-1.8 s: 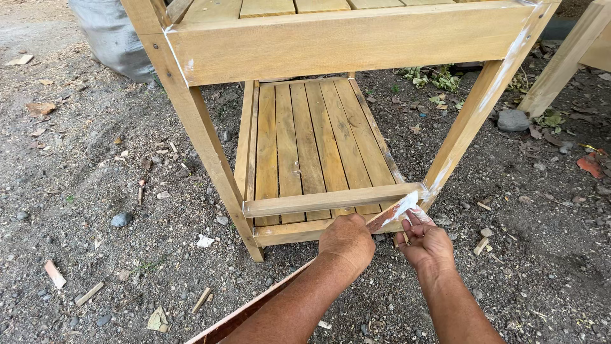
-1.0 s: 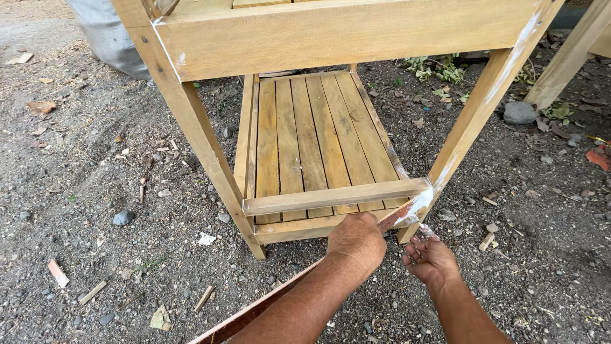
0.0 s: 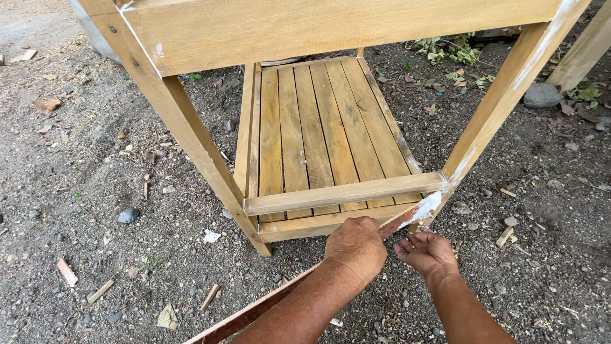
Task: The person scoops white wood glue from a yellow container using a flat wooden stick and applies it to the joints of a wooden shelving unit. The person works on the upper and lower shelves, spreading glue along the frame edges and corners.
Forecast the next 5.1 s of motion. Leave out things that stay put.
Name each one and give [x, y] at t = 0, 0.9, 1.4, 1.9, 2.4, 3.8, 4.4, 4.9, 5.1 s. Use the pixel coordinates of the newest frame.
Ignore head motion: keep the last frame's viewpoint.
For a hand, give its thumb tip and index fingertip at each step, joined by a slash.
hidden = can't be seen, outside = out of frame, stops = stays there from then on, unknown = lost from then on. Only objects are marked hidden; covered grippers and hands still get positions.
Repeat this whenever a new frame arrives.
right hand: [414, 233]/[415, 226] [419, 232]/[420, 224] [423, 234]/[426, 226] [419, 225]/[413, 221] [419, 241]/[423, 232] [430, 218]/[430, 214] [403, 233]/[409, 216] [411, 218]/[413, 205] [413, 218]/[415, 201]

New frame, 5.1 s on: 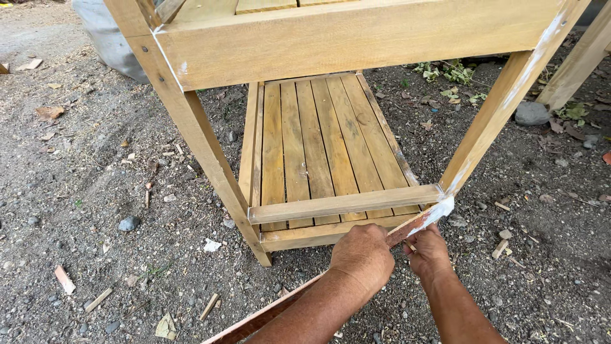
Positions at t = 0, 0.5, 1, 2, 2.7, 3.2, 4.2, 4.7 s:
long flat wooden stick: [402, 231] [398, 229] [397, 231] [396, 233] [394, 233] [393, 237] [385, 241] [386, 238]
left hand: [382, 256]/[380, 252] [378, 252]/[379, 248] [377, 255]/[378, 250] [376, 252]/[376, 250] [373, 259]/[373, 255] [372, 260]/[372, 256] [367, 261]/[363, 259] [367, 259]/[360, 255]
right hand: [411, 229]/[413, 212] [415, 239]/[430, 226] [392, 243]/[400, 231] [394, 245]/[415, 227] [397, 237]/[403, 226] [396, 237]/[399, 228] [412, 245]/[421, 231] [416, 249]/[418, 229]

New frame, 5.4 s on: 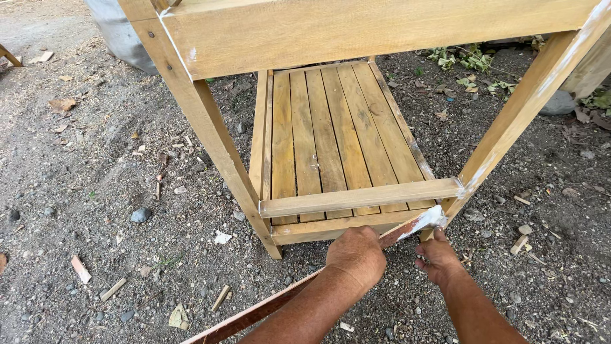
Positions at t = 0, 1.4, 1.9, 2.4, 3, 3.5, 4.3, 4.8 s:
long flat wooden stick: [393, 235] [406, 228] [410, 227] [420, 226] [417, 228] [417, 230] [420, 231] [415, 233]
left hand: [374, 256]/[369, 252] [386, 249]/[380, 247] [389, 249]/[383, 247] [400, 246]/[395, 243] [397, 251]/[394, 246] [396, 253]/[393, 247] [400, 255]/[396, 248] [395, 261]/[388, 252]
right hand: [416, 245]/[433, 222] [445, 233]/[443, 209] [439, 227]/[442, 208] [452, 247]/[444, 245] [426, 248]/[428, 244] [427, 247]/[431, 241] [434, 240]/[435, 229] [417, 245]/[422, 234]

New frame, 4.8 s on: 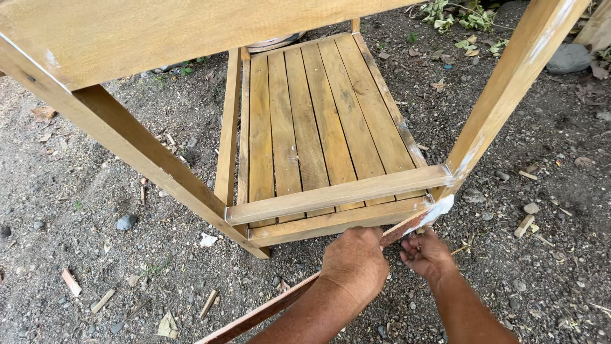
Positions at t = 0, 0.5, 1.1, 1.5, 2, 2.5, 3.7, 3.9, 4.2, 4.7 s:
long flat wooden stick: [398, 230] [393, 227] [393, 222] [399, 222] [397, 218] [384, 217] [379, 227] stops
left hand: [376, 263]/[369, 252] [371, 257]/[367, 249] [369, 250]/[369, 242] [376, 250]/[375, 243] [376, 250]/[370, 244] [362, 248]/[361, 239] [361, 258]/[358, 250] [360, 258]/[355, 247] [360, 258]/[355, 250] [359, 259]/[354, 254]
right hand: [410, 235]/[416, 222] [404, 235]/[421, 212] [439, 217]/[437, 194] [450, 224]/[444, 200] [455, 226]/[449, 205] [442, 225]/[452, 202] [443, 214]/[440, 205] [450, 213]/[448, 200] [451, 200]/[452, 188] [423, 211]/[455, 180]

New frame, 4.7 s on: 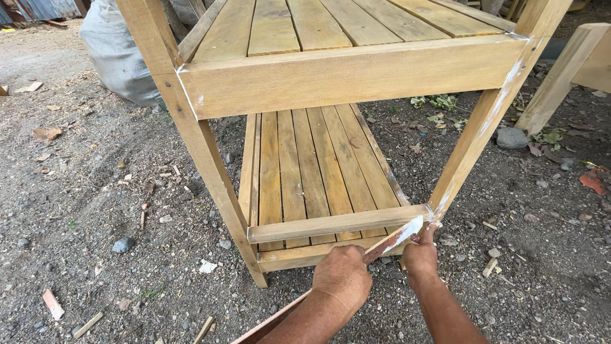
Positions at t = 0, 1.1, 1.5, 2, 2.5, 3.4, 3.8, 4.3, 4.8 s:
long flat wooden stick: [378, 248] [379, 250] [370, 253] [363, 253] [355, 250] [364, 248] [362, 248] stops
left hand: [364, 274]/[359, 272] [363, 277]/[358, 273] [353, 269]/[349, 267] [351, 271]/[339, 263] [344, 272]/[334, 269] [349, 269]/[343, 269] [346, 268]/[342, 265] [344, 264]/[341, 264] [344, 264]/[336, 259]
right hand: [410, 245]/[435, 221] [403, 247]/[424, 221] [409, 248]/[410, 232] [412, 248]/[407, 231] [401, 258]/[399, 246] [392, 272]/[385, 243] [387, 271]/[384, 243] [395, 267]/[398, 235] [414, 271]/[406, 240]

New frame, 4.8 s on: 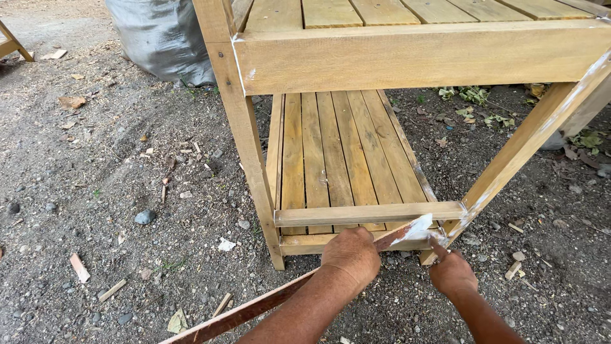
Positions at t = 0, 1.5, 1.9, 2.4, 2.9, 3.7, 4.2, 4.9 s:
long flat wooden stick: [388, 239] [373, 227] [367, 226] [368, 227] [369, 225] [369, 227] [369, 229] [367, 233]
left hand: [371, 255]/[362, 249] [355, 246]/[353, 240] [349, 247]/[348, 247] [350, 249]/[348, 245] [350, 247]/[349, 243] [349, 250]/[348, 243] [351, 250]/[350, 245] [351, 256]/[349, 248]
right hand: [436, 267]/[430, 235] [410, 258]/[412, 231] [403, 262]/[404, 230] [402, 261]/[395, 231] [397, 260]/[392, 232] [401, 261]/[399, 232] [401, 259]/[401, 232] [420, 256]/[419, 224]

